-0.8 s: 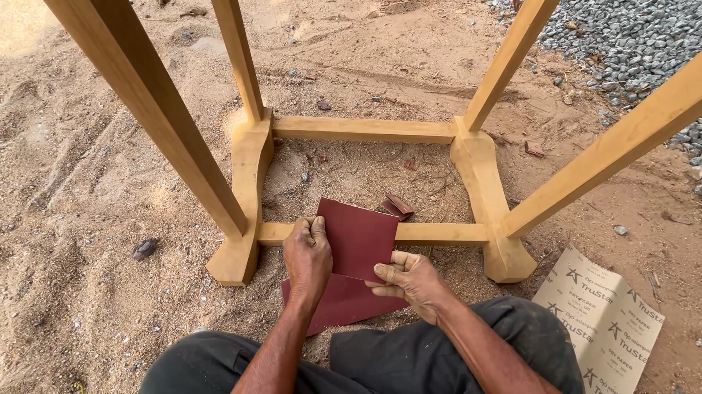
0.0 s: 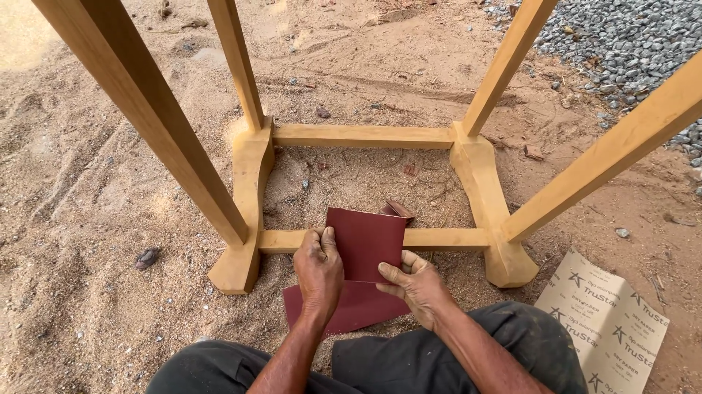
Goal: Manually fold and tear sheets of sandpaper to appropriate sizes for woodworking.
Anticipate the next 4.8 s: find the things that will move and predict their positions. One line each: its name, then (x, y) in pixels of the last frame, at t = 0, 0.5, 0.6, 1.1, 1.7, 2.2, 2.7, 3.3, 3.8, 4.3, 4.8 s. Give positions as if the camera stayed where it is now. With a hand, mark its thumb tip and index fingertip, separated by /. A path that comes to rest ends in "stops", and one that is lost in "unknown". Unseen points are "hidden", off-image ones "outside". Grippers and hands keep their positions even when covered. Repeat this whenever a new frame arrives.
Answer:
small maroon sandpaper piece: (365, 245) (355, 241) (354, 243) (356, 240) (353, 237) (375, 251) (374, 256) (373, 287) (368, 292) (375, 281) (381, 288)
left hand: (330, 230)/(334, 241) (317, 227)/(323, 237) (318, 227)/(322, 236) (319, 228)/(321, 236) (314, 227)/(320, 234) (338, 236)/(339, 239) (339, 237)/(340, 241) (366, 247)/(355, 227) (371, 250)/(361, 249) (375, 258)/(363, 261) (377, 263)/(370, 262)
right hand: (381, 265)/(380, 256) (386, 262)/(383, 256) (386, 263)/(384, 258) (392, 259)/(386, 257) (389, 261)/(388, 263) (400, 245)/(395, 241) (419, 232)/(404, 240) (386, 260)/(393, 259) (391, 254)/(396, 256) (396, 254)/(392, 251) (389, 259)/(387, 257)

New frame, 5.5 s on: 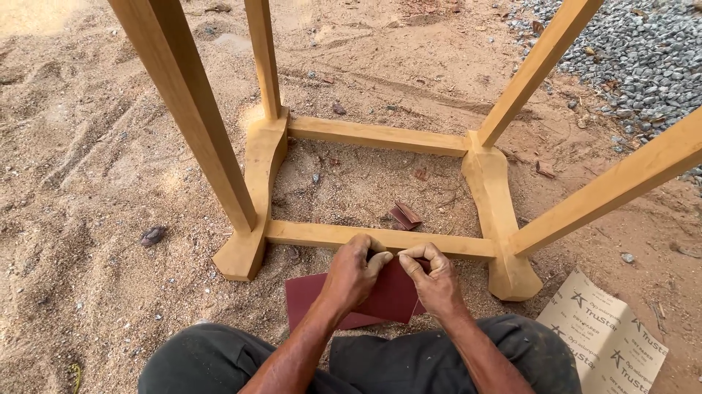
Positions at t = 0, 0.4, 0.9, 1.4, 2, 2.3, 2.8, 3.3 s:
small maroon sandpaper piece: (387, 289) (387, 291) (383, 293) (370, 294) (377, 276) (395, 267) (399, 261) (425, 259)
left hand: (387, 256)/(378, 257) (390, 259)/(383, 260) (387, 257)/(384, 260) (370, 243)/(368, 245) (364, 232)/(369, 235) (375, 231)/(384, 223) (386, 266)/(380, 221) (372, 229)/(375, 220)
right hand: (402, 258)/(402, 258) (397, 264)/(397, 261) (398, 262)/(397, 263) (400, 263)/(396, 253) (421, 249)/(414, 257) (426, 250)/(419, 247) (422, 249)/(415, 242) (414, 284)/(383, 266)

